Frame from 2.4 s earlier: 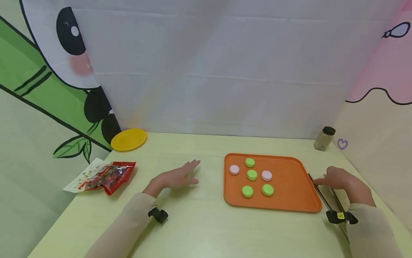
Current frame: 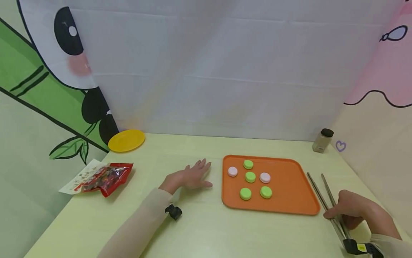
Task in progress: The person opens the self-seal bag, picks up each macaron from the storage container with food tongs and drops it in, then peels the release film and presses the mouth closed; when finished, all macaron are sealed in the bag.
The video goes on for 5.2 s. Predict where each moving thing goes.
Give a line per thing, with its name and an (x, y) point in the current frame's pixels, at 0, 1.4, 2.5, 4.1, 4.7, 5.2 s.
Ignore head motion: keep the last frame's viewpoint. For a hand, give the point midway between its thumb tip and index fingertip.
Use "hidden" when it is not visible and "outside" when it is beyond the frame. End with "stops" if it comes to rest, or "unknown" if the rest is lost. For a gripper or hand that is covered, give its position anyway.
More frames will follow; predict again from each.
metal food tongs: (332, 206) (331, 206) (332, 205) (334, 184) (304, 174) (296, 180)
right hand: (326, 214) (324, 214) (324, 214) (323, 185) (307, 179) (301, 184)

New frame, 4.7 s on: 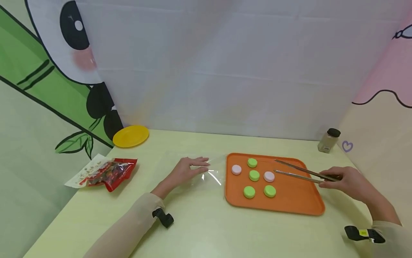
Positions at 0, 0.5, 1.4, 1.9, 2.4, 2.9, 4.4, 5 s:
metal food tongs: (309, 174) (301, 180) (299, 180) (298, 180) (292, 172) (253, 170) (212, 165) (206, 164)
pink macaron: (269, 176) (269, 176) (269, 175) (268, 175) (260, 165) (224, 168) hidden hidden
right hand: (313, 179) (306, 184) (305, 186) (304, 187) (297, 180) (258, 175) (219, 169) (213, 168)

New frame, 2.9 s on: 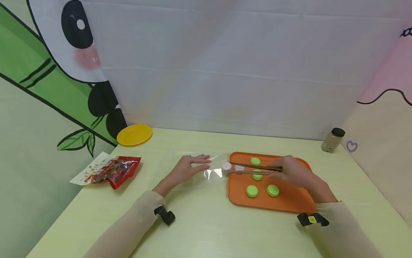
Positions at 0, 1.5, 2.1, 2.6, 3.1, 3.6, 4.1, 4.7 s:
metal food tongs: (256, 169) (215, 164) (209, 163) (208, 160) (208, 160) (207, 159) (207, 160) (232, 168)
pink macaron: (227, 167) hidden hidden (184, 155) (183, 155) (179, 156) stops
right hand: (260, 174) (221, 168) (215, 167) (213, 167) (209, 166) (206, 164) (207, 166) (237, 173)

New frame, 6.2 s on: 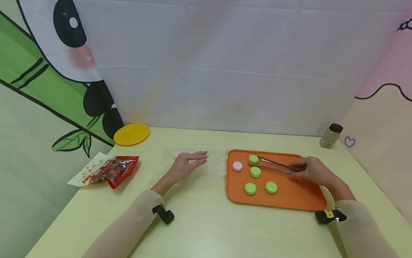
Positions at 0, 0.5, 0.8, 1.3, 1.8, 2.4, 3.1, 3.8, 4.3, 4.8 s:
metal food tongs: (279, 165) (278, 165) (278, 165) (277, 164) (269, 164) (237, 165) (214, 165) (205, 163) (201, 163) (198, 163)
green macaron: (254, 159) (253, 159) (253, 159) (251, 158) (239, 159) (210, 165) hidden hidden hidden (171, 162)
right hand: (282, 172) (281, 171) (281, 170) (281, 169) (271, 169) (242, 170) (221, 167) (209, 165) stops

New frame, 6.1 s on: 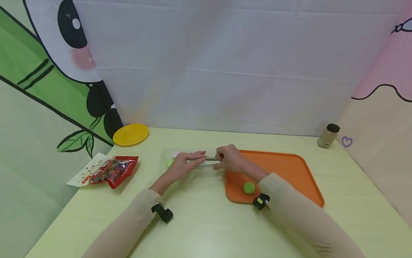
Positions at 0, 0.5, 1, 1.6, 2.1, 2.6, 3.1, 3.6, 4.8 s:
metal food tongs: (202, 162) (216, 163) (234, 162) (262, 162) (283, 167) (284, 172) (283, 172) (282, 172) (252, 165)
green macaron: (254, 172) (254, 172) (254, 172) (254, 172) (254, 172) (254, 172) (254, 169) (254, 167) (224, 163)
right hand: (212, 165) (227, 166) (241, 164) (268, 166) (289, 172) (288, 176) (287, 177) (286, 177) (257, 167)

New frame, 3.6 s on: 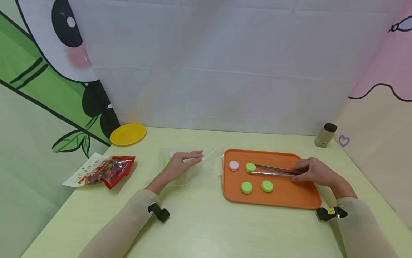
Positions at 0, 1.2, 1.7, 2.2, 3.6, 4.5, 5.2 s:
metal food tongs: (279, 171) (249, 164) (235, 165) (222, 166) (202, 168) (197, 169) (195, 169)
green macaron: (250, 168) (220, 163) (207, 165) (196, 167) hidden hidden (160, 173)
right hand: (283, 176) (255, 167) (241, 167) (229, 168) (211, 169) (200, 169) (197, 173)

